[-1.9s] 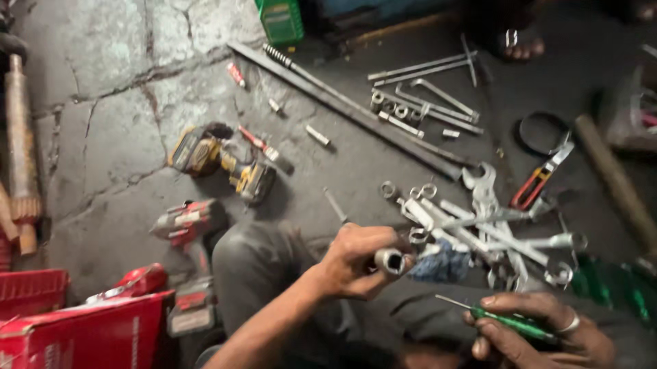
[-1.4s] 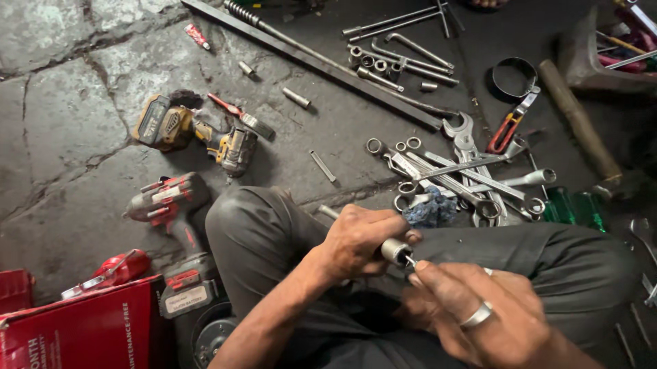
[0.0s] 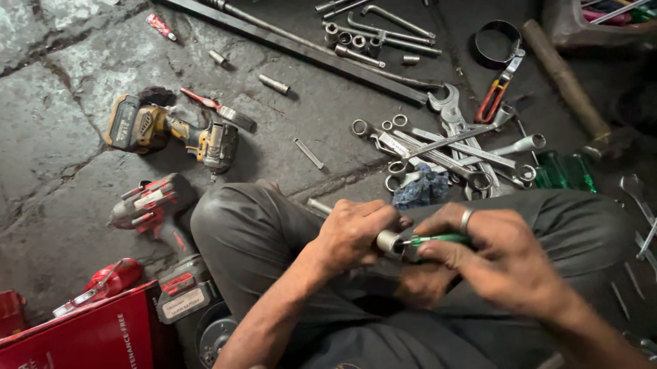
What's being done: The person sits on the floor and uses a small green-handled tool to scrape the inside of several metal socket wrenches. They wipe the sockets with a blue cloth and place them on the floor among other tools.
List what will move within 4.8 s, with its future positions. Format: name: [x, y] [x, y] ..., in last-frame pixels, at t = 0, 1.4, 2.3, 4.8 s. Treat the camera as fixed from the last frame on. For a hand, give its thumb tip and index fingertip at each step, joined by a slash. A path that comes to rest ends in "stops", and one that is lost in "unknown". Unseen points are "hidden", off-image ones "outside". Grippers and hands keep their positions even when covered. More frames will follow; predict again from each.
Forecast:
small green-handled screwdriver: [433, 241] [441, 246] [446, 250] [409, 248]
long metal socket wrench: [359, 228] [368, 229] [378, 226] [343, 30]
left hand: [396, 240]/[393, 227] [398, 241]/[396, 231] [405, 220]/[389, 223] [379, 60]/[382, 55]
right hand: [432, 252]/[427, 237] [445, 245]/[436, 234] [456, 238]/[443, 245] [424, 245]/[412, 244]

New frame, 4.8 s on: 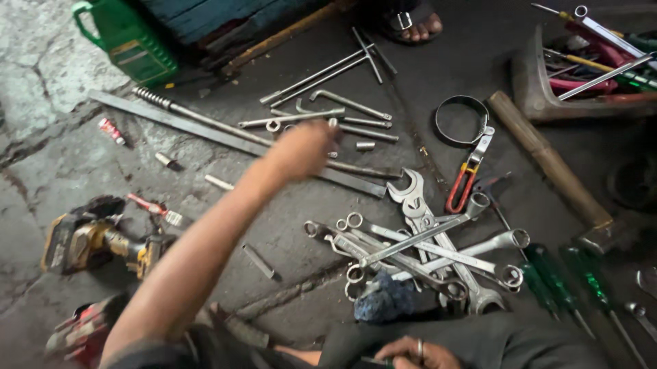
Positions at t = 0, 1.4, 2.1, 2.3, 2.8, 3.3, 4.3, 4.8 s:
small green-handled screwdriver: [378, 362] outside [256, 361] [271, 340] [304, 290] [322, 309] [374, 365] outside
deep silver socket: [218, 182] [218, 182] [218, 182] [218, 182] [218, 182] [225, 200] [257, 281] [233, 356]
blue cloth: [385, 299] outside [301, 300] [337, 290] [313, 318] [303, 309] [279, 287] [273, 355]
left hand: [327, 148]/[333, 140] [236, 304]/[288, 266] [197, 341]/[248, 279] [216, 330]/[248, 279] [279, 304]/[312, 274] [205, 169]/[194, 145] [247, 243]/[267, 252] [236, 291]/[268, 289]
right hand: [395, 359]/[382, 356] outside [289, 283]/[306, 263] [359, 258]/[351, 257] [307, 304]/[311, 284] [404, 246]/[389, 266] [347, 355]/[352, 336] outside

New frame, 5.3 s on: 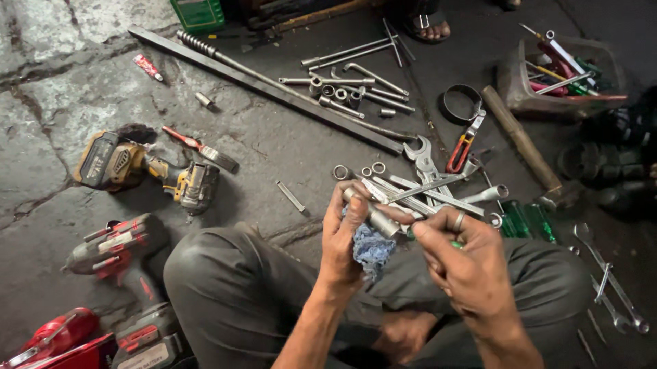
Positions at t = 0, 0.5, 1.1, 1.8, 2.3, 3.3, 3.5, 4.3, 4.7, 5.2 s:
small green-handled screwdriver: [426, 236] [435, 239] [396, 289] [488, 294] [453, 258] [422, 243] [445, 247] [427, 239] [432, 241] [437, 243]
deep silver socket: [374, 214] [373, 209] [368, 214] [363, 219] [379, 215] [386, 217] [388, 214] [396, 218] [391, 223] [389, 221]
blue cloth: [373, 249] [367, 244] [375, 210] [334, 245] stops
left hand: [353, 195]/[367, 193] [347, 188]/[369, 190] [341, 192]/[370, 183] [386, 225]/[393, 203] [358, 198]/[375, 201] [364, 196]/[385, 200] [366, 196]/[387, 201] [376, 195]/[399, 207] [379, 197]/[392, 212] [378, 199]/[385, 207]
right hand: [420, 227]/[424, 242] [445, 232]/[437, 234] [386, 290]/[389, 279] [484, 298]/[481, 284] [437, 256]/[443, 240] [436, 236]/[434, 243] [436, 243]/[434, 240] [439, 251]/[430, 235] [444, 264]/[426, 245] [425, 240]/[420, 237]

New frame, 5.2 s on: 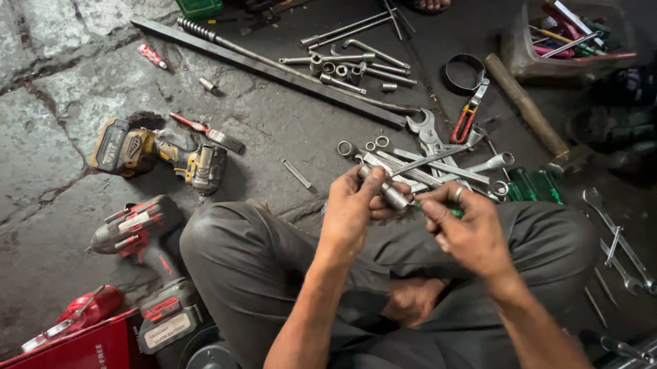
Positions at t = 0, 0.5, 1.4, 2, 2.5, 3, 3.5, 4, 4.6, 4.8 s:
small green-handled screwdriver: [436, 208] [427, 211] [397, 245] [422, 221] [419, 208] [438, 204] [426, 209] [432, 215] [427, 209] [423, 206]
deep silver socket: [388, 191] [379, 185] [359, 179] [367, 182] [381, 187] stops
left hand: [376, 168]/[383, 177] [360, 164]/[376, 172] [335, 165]/[355, 162] [355, 171]/[371, 165] [373, 176]/[388, 177] [375, 173]/[391, 177] [368, 171]/[388, 173] [371, 174]/[392, 169] [371, 171]/[393, 167] [377, 180]/[390, 170]
right hand: [424, 207]/[420, 204] [445, 208]/[429, 208] [403, 278]/[402, 243] [408, 226]/[416, 209] [424, 206]/[412, 199] [436, 204]/[429, 198] [445, 197]/[429, 204] [433, 204]/[422, 204] [446, 203]/[430, 207] [439, 204]/[426, 205]

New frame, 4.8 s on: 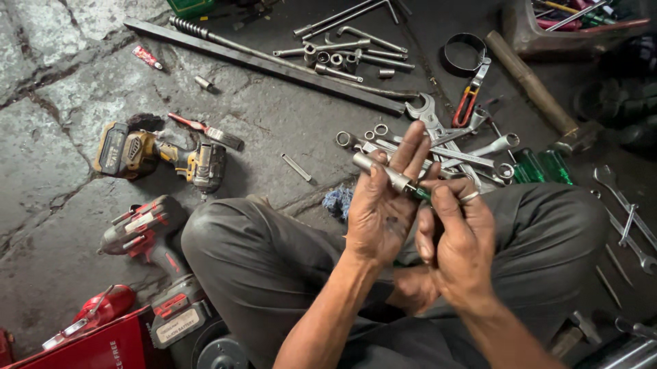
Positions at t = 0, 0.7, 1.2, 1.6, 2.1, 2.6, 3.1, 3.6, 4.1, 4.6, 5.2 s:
small green-handled screwdriver: [425, 194] [448, 208] [451, 204] [442, 202] [449, 213] [449, 223] [441, 223] [434, 222] [401, 228] [409, 239] [437, 237]
deep silver socket: [382, 172] [384, 176] [381, 176] [390, 178] [386, 179] [368, 173] [383, 181] [370, 182] [360, 168] [362, 169] [373, 164]
left hand: [375, 168]/[388, 157] [385, 168]/[388, 161] [380, 167]/[379, 159] [396, 176]/[390, 168] [385, 173]/[386, 163] [358, 168]/[371, 163] [373, 163]/[394, 176] [361, 153]/[383, 172] [336, 156]/[364, 153] [328, 160]/[361, 154] [392, 172]/[397, 155]
right hand: [442, 190]/[429, 192] [426, 197]/[428, 189] [441, 200]/[443, 192] [434, 199]/[440, 190] [436, 207]/[441, 195] [437, 220]/[442, 207] [403, 216]/[409, 207] [419, 224]/[415, 214] [403, 253]/[406, 220] [420, 240]/[404, 233] [446, 229]/[431, 235]

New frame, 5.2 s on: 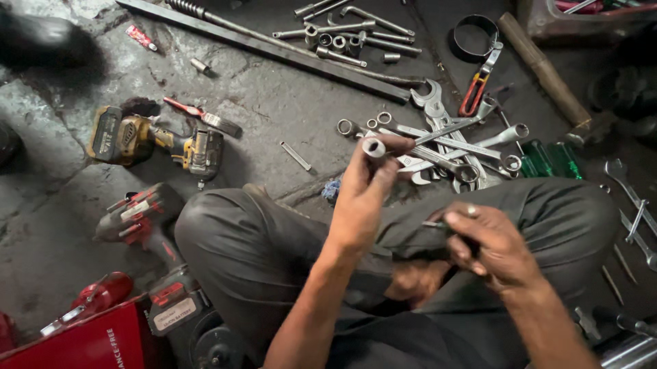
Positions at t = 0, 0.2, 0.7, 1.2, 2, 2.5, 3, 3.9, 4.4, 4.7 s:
small green-handled screwdriver: [441, 224] [464, 209] [476, 218] [485, 200] [477, 203] [474, 201] [471, 198] [461, 214] [462, 212] [467, 218]
deep silver socket: [375, 150] [398, 178] [415, 188] [423, 199] [414, 197] [421, 212] [414, 205] [404, 211] [409, 222] [382, 174]
left hand: [395, 158]/[401, 140] [399, 190]/[415, 166] [406, 189]/[427, 161] [417, 212]/[437, 184] [422, 217]/[436, 177] [422, 218]/[430, 206] [420, 219]/[426, 193] [407, 223]/[419, 198] [411, 233]/[423, 211] [390, 183]/[392, 167]
right hand: [451, 217]/[435, 223] [477, 210]/[461, 204] [458, 210]/[470, 194] [457, 203]/[454, 194] [472, 208]/[471, 190] [455, 215]/[446, 200] [446, 198]/[453, 203] [465, 213]/[459, 209] [450, 223]/[443, 216] [473, 215]/[463, 215]

